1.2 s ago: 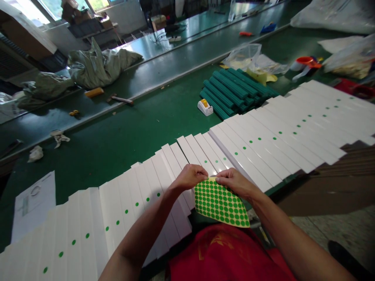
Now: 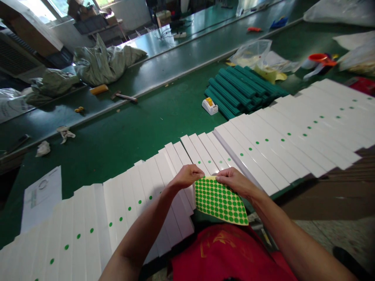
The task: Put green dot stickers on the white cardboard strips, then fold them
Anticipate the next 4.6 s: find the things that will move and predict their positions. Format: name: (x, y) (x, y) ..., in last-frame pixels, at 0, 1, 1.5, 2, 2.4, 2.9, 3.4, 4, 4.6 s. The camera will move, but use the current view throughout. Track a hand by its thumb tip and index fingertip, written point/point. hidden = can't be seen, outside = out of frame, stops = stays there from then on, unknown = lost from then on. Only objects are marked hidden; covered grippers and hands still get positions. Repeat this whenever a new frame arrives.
sheet of green dot stickers: (219, 201) (216, 202) (216, 202) (216, 203) (216, 203) (214, 204) (214, 205) (214, 212) (199, 261)
green dot sticker: hidden hidden (196, 174) (190, 168) stops
left hand: (201, 176)/(202, 180) (199, 177)/(200, 180) (193, 173)/(195, 175) (189, 166)/(189, 163) (193, 179)/(190, 186) (192, 181)/(193, 183) (182, 171)/(183, 176) (183, 172)/(179, 163) (155, 160)/(149, 150)
right hand: (215, 179)/(216, 186) (211, 181)/(216, 188) (210, 182)/(216, 188) (209, 182)/(213, 189) (209, 183)/(214, 190) (208, 184)/(212, 191) (208, 185)/(209, 192) (209, 190)/(211, 197) (197, 239)/(199, 246)

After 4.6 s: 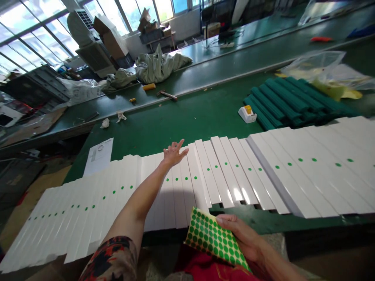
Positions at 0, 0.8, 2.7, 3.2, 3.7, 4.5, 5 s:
sheet of green dot stickers: (216, 240) (192, 219) (242, 246) (241, 241) (225, 227) (203, 209) (188, 198)
left hand: (187, 150)/(183, 140) (196, 155)/(191, 146) unknown
right hand: (216, 223)/(217, 230) (204, 210)/(199, 208) (252, 224)/(247, 223) (256, 224)/(251, 227) (240, 215)/(237, 220) (213, 197)/(211, 199) (189, 188)/(188, 189)

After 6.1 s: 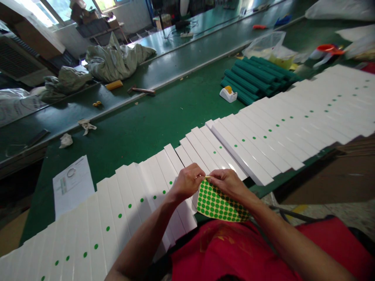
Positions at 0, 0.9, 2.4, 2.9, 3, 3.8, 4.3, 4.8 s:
sheet of green dot stickers: (220, 201) (237, 212) (218, 178) (220, 177) (219, 179) (214, 182) (217, 174) (217, 175)
left hand: (203, 176)/(205, 180) (199, 164)/(200, 163) (202, 170)/(196, 151) (215, 171)/(216, 167) (216, 172)/(216, 171) (215, 172)/(216, 173) (203, 168)/(200, 161) (202, 165)/(200, 169)
right hand: (209, 179)/(209, 185) (221, 187)/(226, 194) (236, 168)/(230, 162) (231, 166)/(225, 165) (231, 166)/(225, 165) (228, 164)/(228, 162) (235, 160)/(233, 159) (234, 162)/(231, 162)

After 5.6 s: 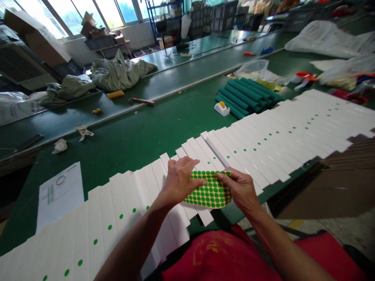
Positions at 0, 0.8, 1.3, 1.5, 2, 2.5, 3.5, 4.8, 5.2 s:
sheet of green dot stickers: (208, 189) (204, 186) (204, 192) (204, 192) (202, 200) (203, 191) (200, 194) (197, 214) (196, 217)
left hand: (204, 180)/(199, 162) (202, 177)/(202, 178) (203, 178)/(203, 182) (201, 178)/(201, 184) (206, 181)/(204, 182) (202, 180)/(201, 180) (201, 179)/(200, 180) (202, 177)/(209, 177) (205, 176)/(206, 180)
right hand: (217, 174)/(222, 182) (215, 176)/(217, 181) (214, 177)/(217, 184) (215, 176)/(215, 178) (214, 174)/(217, 183) (213, 175)/(218, 184) (210, 176)/(215, 184) (209, 180)/(210, 190) (207, 181)/(210, 191)

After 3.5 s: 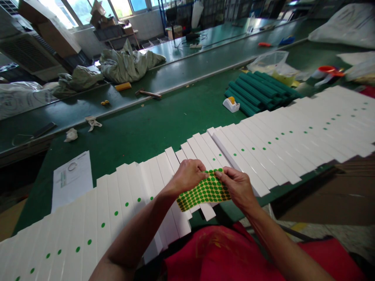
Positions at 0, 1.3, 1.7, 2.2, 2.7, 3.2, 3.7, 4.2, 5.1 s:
sheet of green dot stickers: (205, 190) (201, 208) (200, 211) (205, 224) (215, 230) (217, 233) (206, 231) (198, 228) (202, 233)
green dot sticker: hidden hidden (213, 174) (190, 165) hidden hidden hidden hidden (182, 177)
left hand: (206, 175)/(205, 175) (208, 172)/(215, 173) (211, 172)/(212, 176) (190, 166)/(191, 167) (190, 178)/(192, 179) (191, 177)/(191, 176) (207, 191)/(208, 193) (195, 189)/(198, 191) (181, 175)/(179, 173)
right hand: (216, 173)/(220, 181) (214, 176)/(215, 186) (213, 177)/(215, 187) (211, 189)/(213, 196) (221, 194)/(221, 199) (221, 197)/(221, 201) (210, 194)/(214, 202) (202, 196)/(207, 203) (204, 197)/(206, 202)

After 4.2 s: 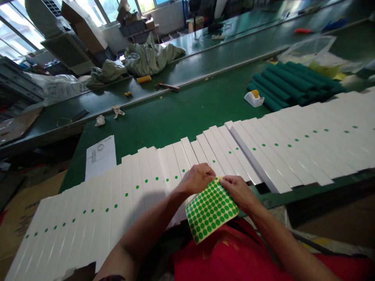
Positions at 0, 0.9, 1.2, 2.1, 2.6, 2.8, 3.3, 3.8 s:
sheet of green dot stickers: (212, 209) (215, 214) (210, 223) (194, 231) (232, 216) (256, 203) (265, 221) (227, 223)
bunch of white cardboard strips: (138, 187) (138, 187) (138, 187) (138, 187) (138, 187) (138, 187) (138, 187) (136, 197)
left hand: (211, 175)/(213, 178) (195, 163)/(194, 161) (189, 148)/(184, 146) (185, 144)/(179, 142) (220, 135)/(212, 133) (232, 130)/(222, 129) (207, 147)/(196, 137) (140, 175)/(127, 175)
right hand: (218, 182)/(222, 189) (220, 183)/(221, 188) (214, 197)/(214, 200) (202, 205)/(197, 208) (239, 197)/(234, 195) (265, 192)/(259, 189) (271, 204)/(259, 200) (221, 187)/(216, 188)

